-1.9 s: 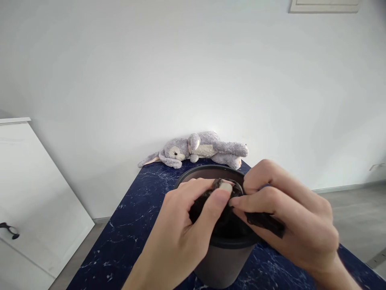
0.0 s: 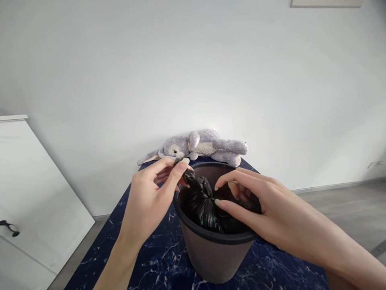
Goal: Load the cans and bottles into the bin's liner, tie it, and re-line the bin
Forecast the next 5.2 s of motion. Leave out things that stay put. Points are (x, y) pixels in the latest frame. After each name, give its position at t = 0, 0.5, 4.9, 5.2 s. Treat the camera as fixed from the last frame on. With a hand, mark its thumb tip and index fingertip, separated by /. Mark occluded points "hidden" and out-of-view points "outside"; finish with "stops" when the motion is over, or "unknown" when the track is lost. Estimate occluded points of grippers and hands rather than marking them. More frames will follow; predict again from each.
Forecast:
brown plastic waste bin: (217, 242) (217, 242) (191, 199) (191, 199)
filled black trash bag: (212, 208) (224, 221) (256, 181) (252, 181)
left hand: (190, 161)/(188, 180) (211, 175)/(218, 188) (161, 174)/(163, 155) (161, 173)/(166, 156)
right hand: (221, 198)/(219, 192) (221, 213)/(222, 208) (271, 162)/(276, 162) (266, 164)/(276, 165)

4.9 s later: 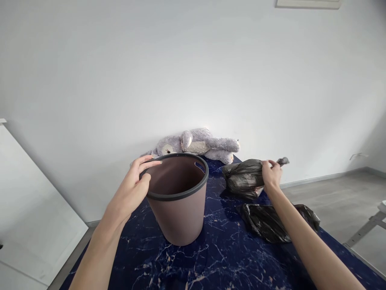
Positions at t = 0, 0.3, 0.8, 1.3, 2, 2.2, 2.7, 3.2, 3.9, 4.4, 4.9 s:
brown plastic waste bin: (178, 201) (176, 202) (176, 204) (174, 204) (166, 221) stops
empty black bin liner: (276, 222) (276, 222) (276, 222) (276, 222) (285, 219) (285, 218) (243, 226) (265, 218) (296, 252) (263, 287) (246, 283)
left hand: (150, 178)/(153, 157) (150, 176)/(155, 159) (151, 175)/(158, 161) (150, 175)/(158, 161) (155, 176)/(153, 161) (142, 166)/(141, 149) (182, 195)/(193, 181) (237, 287)/(229, 245) (202, 211)/(191, 222) (188, 215)/(186, 270) unknown
right hand: (261, 160)/(266, 159) (256, 162)/(265, 162) (252, 151)/(258, 150) (249, 142)/(248, 142) (249, 224)/(254, 227) (257, 219)/(265, 228) (298, 193)/(308, 228) (343, 194)/(342, 234) outside (331, 252)/(336, 218) unknown

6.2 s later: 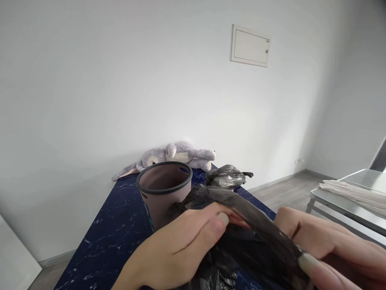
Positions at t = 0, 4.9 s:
brown plastic waste bin: (165, 193) (168, 226)
left hand: (229, 214)/(251, 230) (196, 210)/(207, 178)

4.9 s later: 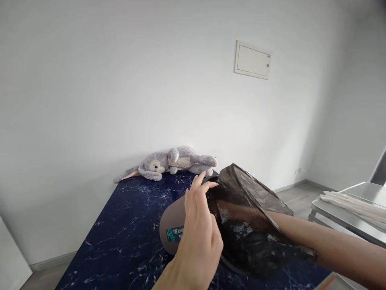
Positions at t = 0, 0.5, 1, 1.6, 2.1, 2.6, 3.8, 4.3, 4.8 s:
brown plastic waste bin: (180, 226) (193, 223) (185, 217) (183, 223) (183, 223) (183, 223) (183, 223) (183, 223) (218, 223)
empty black bin liner: hidden hidden (201, 178) (202, 189) (187, 193) (187, 193) (184, 193) (185, 196) (205, 199)
left hand: (206, 212)/(217, 182) (181, 190)/(185, 170) (166, 181)/(168, 171) (180, 188)/(196, 179) (147, 205)/(150, 219) (155, 183)/(155, 178) (156, 170)/(157, 180) (158, 188)/(152, 197) (162, 175)/(158, 162)

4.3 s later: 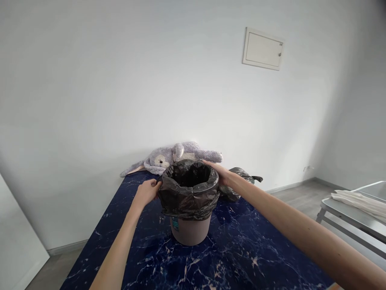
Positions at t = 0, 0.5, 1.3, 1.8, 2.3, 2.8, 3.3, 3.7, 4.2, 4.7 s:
brown plastic waste bin: (190, 213) (224, 217) (246, 219) (271, 208) stops
empty black bin liner: (189, 190) (210, 193) (248, 199) (277, 189) stops
left hand: (163, 182)/(157, 190) (167, 168)/(163, 156) (193, 229)/(189, 202) (181, 205)/(172, 197) (179, 211)/(175, 203) (178, 211)/(175, 203) (178, 211)/(176, 203) (178, 217)/(176, 208) stops

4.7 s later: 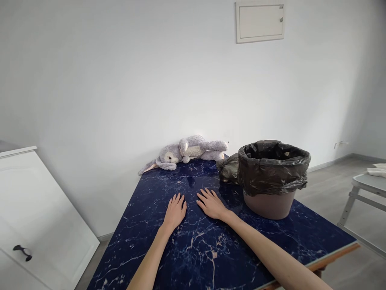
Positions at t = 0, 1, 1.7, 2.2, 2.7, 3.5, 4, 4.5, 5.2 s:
filled black trash bag: (229, 169) (229, 169) (229, 169) (229, 169) (229, 169) (229, 169) (229, 169) (233, 169) (213, 182)
left hand: (185, 203)/(185, 196) (170, 197)/(166, 194) (161, 193)/(159, 192) (156, 192)/(156, 191) (153, 191)/(154, 190) (157, 190)/(159, 188) (161, 191)/(162, 189) (164, 191)/(165, 190) unknown

